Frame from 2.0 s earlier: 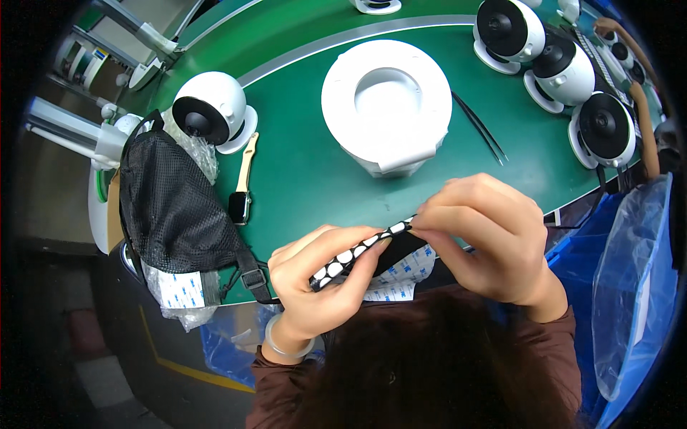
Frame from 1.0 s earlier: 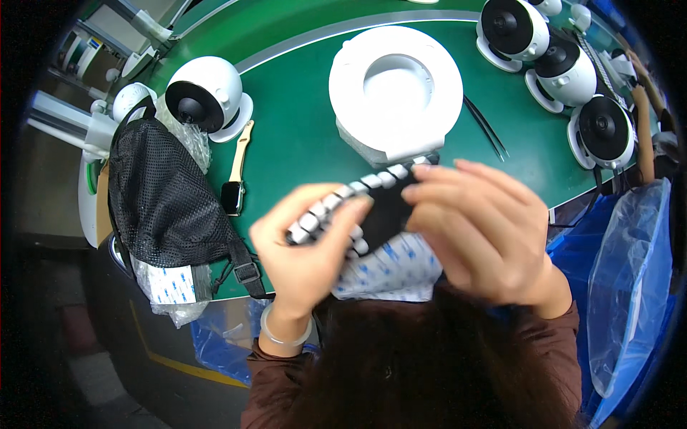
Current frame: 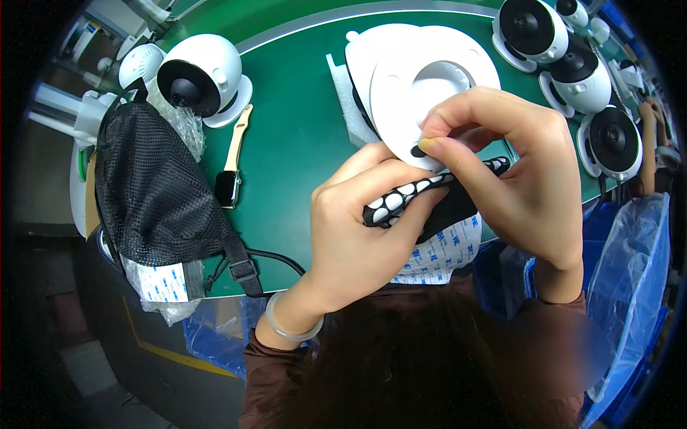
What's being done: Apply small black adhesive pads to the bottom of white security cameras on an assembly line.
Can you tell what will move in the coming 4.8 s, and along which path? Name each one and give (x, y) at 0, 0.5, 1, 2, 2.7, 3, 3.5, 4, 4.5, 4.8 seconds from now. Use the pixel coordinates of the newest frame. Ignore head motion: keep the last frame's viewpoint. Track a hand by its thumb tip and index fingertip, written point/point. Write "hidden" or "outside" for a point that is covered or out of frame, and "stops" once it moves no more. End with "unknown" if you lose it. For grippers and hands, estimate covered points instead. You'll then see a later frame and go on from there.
black adhesive pad sheet with 3M backing: (440, 209) (414, 226) (408, 241) (415, 237) (429, 223) (430, 218) (417, 229) (418, 258) (407, 230) (419, 223)
white security camera: (424, 91) (318, 93) stops
small round black pad: (418, 151) (301, 157) stops
small round black pad: hidden hidden hidden hidden (501, 117) (495, 119) (381, 103) stops
left hand: (427, 195)/(430, 172) (382, 233)/(377, 214) (375, 240)/(372, 222) (406, 215)/(411, 203) (409, 204)/(415, 191) (413, 196)/(413, 185) (393, 209)/(393, 198) (408, 246)/(417, 225) (392, 203)/(387, 182) (408, 197)/(406, 177)
right hand: (442, 141)/(441, 128) (491, 186)/(491, 154) (468, 215)/(473, 200) (463, 216)/(465, 209) (499, 114)/(494, 108) (495, 116)/(493, 112) (518, 117)/(519, 110) (464, 236)/(462, 224) (511, 146)/(512, 133) (486, 59)/(481, 56)

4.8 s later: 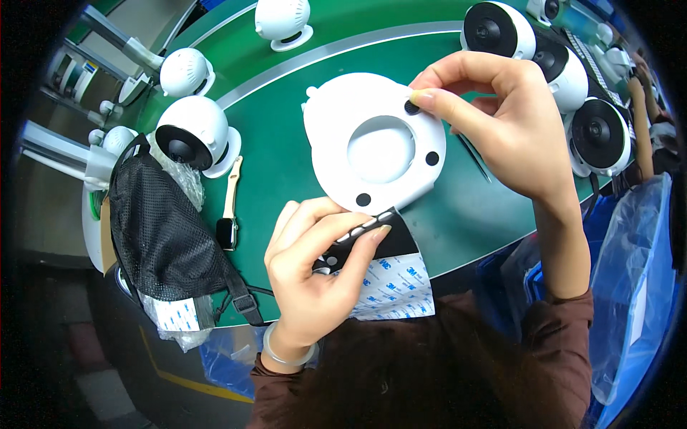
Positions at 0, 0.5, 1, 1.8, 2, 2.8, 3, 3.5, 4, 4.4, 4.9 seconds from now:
black adhesive pad sheet with 3M backing: (381, 255) (380, 250) (379, 252) (342, 272) (339, 271) (364, 282) (375, 265) (345, 283) (338, 279) (297, 306) (355, 304)
white security camera: (282, 19) (282, 19) (282, 19) (282, 19) (227, 12) (543, 126) stops
black tweezers: (471, 153) (471, 153) (471, 153) (471, 153) (471, 153) (471, 153) (471, 153) (193, 57) hidden hidden hidden
small round black pad: (412, 107) (408, 101) (287, 116) stops
left hand: (371, 233)/(363, 217) (373, 232)/(363, 214) (369, 234)/(361, 218) (326, 281)/(323, 268) (331, 281)/(324, 272) (350, 266)/(348, 242) (357, 252)/(355, 225) (337, 269)/(325, 251) (330, 271)/(320, 248) (299, 293)/(265, 261) (346, 294)/(336, 286)
right hand: (423, 92)/(422, 89) (418, 93)/(422, 89) (414, 84)/(404, 69) (219, 63)/(239, 2) (234, 45)/outside (557, 158)/(578, 96) (487, 166)/(486, 133) (363, 65)/(335, 47) (86, 231)/(89, 216) (346, 309)/(295, 276) (392, 298)/(392, 280)

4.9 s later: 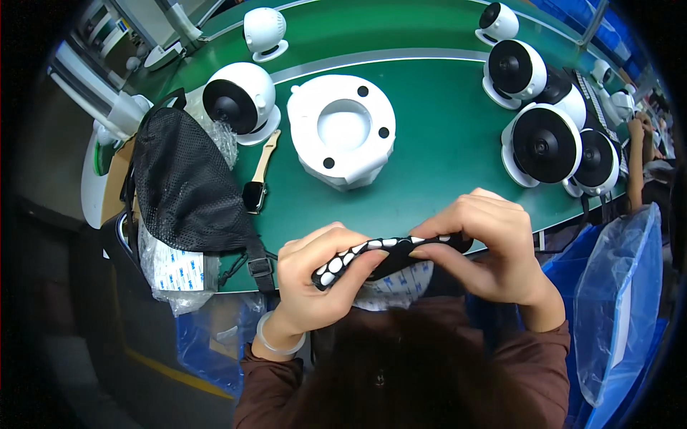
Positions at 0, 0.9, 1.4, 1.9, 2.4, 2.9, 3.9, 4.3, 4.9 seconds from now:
black adhesive pad sheet with 3M backing: (392, 261) (378, 255) (353, 232) (352, 202) (352, 200) (355, 201) (348, 240) (350, 244) (349, 247)
white security camera: (341, 127) (341, 127) (341, 127) (336, 120) (338, 121) (332, 120) (347, 20) (360, 14) (396, 8)
white security camera: hidden (210, 42) (210, 42) (210, 42) (210, 42) (210, 42) (210, 42) (210, 42) (229, 33)
left hand: (381, 254)/(376, 242) (361, 242)/(364, 226) (335, 218)/(330, 208) (335, 190)/(327, 178) (338, 189)/(329, 176) (336, 192)/(325, 179) (324, 253)/(320, 237) (329, 256)/(326, 237) (330, 256)/(325, 240)
right hand: (425, 256)/(429, 237) (408, 229)/(407, 214) (387, 223)/(385, 212) (337, 107)/(344, 102) (335, 115)/(341, 107) (315, 121)/(290, 81) (382, 36)/(361, 37) (361, 40)/(349, 40) (245, 68)/(253, 57)

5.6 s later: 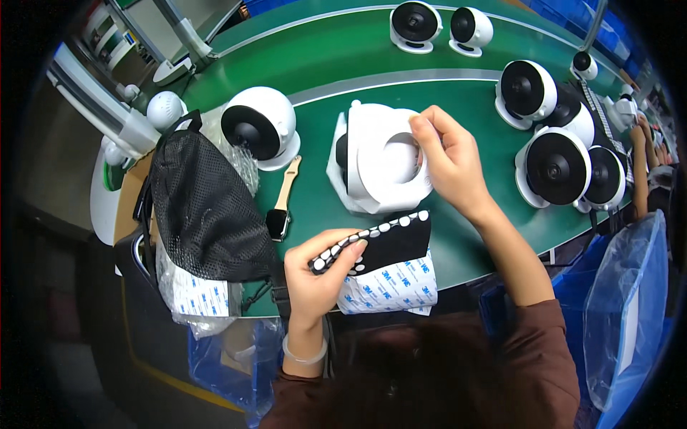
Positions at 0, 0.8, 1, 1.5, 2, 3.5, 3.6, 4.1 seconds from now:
black adhesive pad sheet with 3M backing: (384, 255) (400, 265) (398, 259) (398, 258) (422, 257) (408, 276) (407, 280) (406, 275)
white security camera: (384, 156) (401, 163) (401, 163) (401, 163) (406, 161) (407, 167) stops
small round black pad: hidden hidden hidden hidden (403, 197) (392, 208) stops
left hand: (359, 246)/(359, 233) (380, 260)/(376, 250) (378, 253)/(374, 243) (375, 256)/(376, 241) (406, 252)/(408, 237) (409, 288)/(386, 257) (422, 290)/(408, 260) (406, 271)/(399, 267)
right hand: (402, 123)/(405, 135) (438, 243)/(441, 231) (441, 262)/(443, 250) (436, 241)/(435, 227) (422, 194)/(422, 189) (450, 254)/(455, 244) (449, 261)/(451, 250) (444, 263)/(440, 253)

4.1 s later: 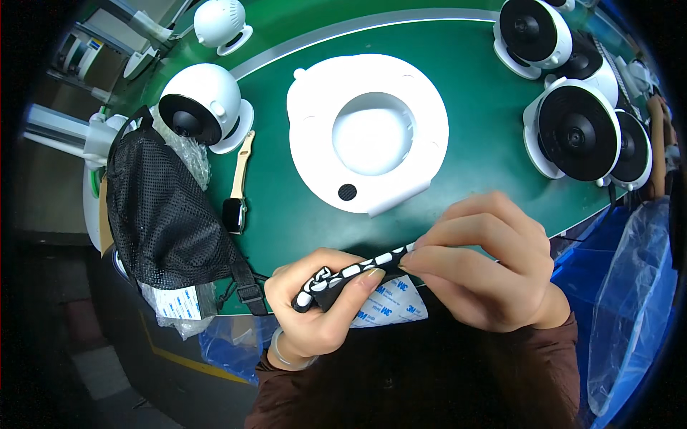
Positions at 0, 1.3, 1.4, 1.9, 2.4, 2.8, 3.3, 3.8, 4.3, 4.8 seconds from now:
black adhesive pad sheet with 3M backing: (370, 281) (369, 291) (368, 291) (367, 267) (361, 254) (358, 256) (374, 295) (407, 273) (409, 299) (396, 249)
small round black pad: hidden hidden hidden (453, 148) (436, 150) (430, 154) (431, 145) stops
left hand: (374, 273)/(365, 268) (375, 279)/(382, 261) (374, 278)/(381, 260) (362, 250)/(366, 234) (371, 240)/(374, 220) (372, 242)/(376, 224) (388, 311)/(355, 279) (381, 265)/(367, 252) (399, 263)/(410, 249) (361, 244)/(361, 226)
right hand: (423, 264)/(414, 256) (424, 276)/(424, 263) (422, 274)/(420, 266) (469, 148)/(469, 139) (445, 144)/(449, 134) (440, 145)/(453, 134) (424, 281)/(425, 256) (454, 252)/(458, 236) (458, 267)/(464, 251) (454, 96)/(458, 82)

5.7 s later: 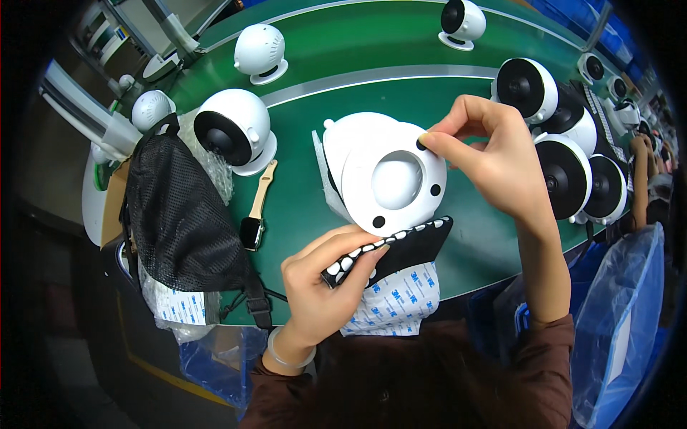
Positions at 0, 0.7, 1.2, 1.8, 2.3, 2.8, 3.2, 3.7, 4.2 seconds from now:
black adhesive pad sheet with 3M backing: (395, 266) (371, 291) (359, 271) (386, 262) (380, 261) (385, 258) (386, 258) (387, 258) (346, 282)
white security camera: (386, 172) (387, 174) (387, 174) (380, 170) (378, 171) (381, 170) (382, 171) (380, 170) (359, 49)
small round black pad: (379, 222) (379, 222) (379, 222) (379, 222) (379, 222) (379, 222) (379, 222) (379, 222) (333, 62)
small round black pad: (435, 190) (435, 190) (435, 190) (435, 190) (435, 190) (435, 190) (435, 190) (435, 190) (376, 66)
small round black pad: (422, 144) (423, 144) (423, 144) (423, 144) (423, 144) (423, 144) (423, 144) (423, 144) (382, 39)
small round black pad: hidden hidden (391, 289) (365, 171) (368, 172) (369, 174) (369, 172) (360, 169) (335, 34)
left hand: (373, 252)/(371, 240) (347, 274)/(349, 261) (337, 256)/(332, 244) (361, 261)/(363, 244) (362, 254)/(362, 239) (368, 253)/(364, 234) (366, 254)/(363, 235) (363, 250)/(358, 232) (315, 278)/(310, 264)
right hand: (429, 137)/(435, 137) (422, 271)/(412, 253) (429, 268)/(421, 267) (382, 167)/(384, 159) (392, 162)/(396, 154) (389, 160)/(397, 153) (390, 162)/(397, 155) (362, 173)/(356, 125) (341, 42)/(342, 34)

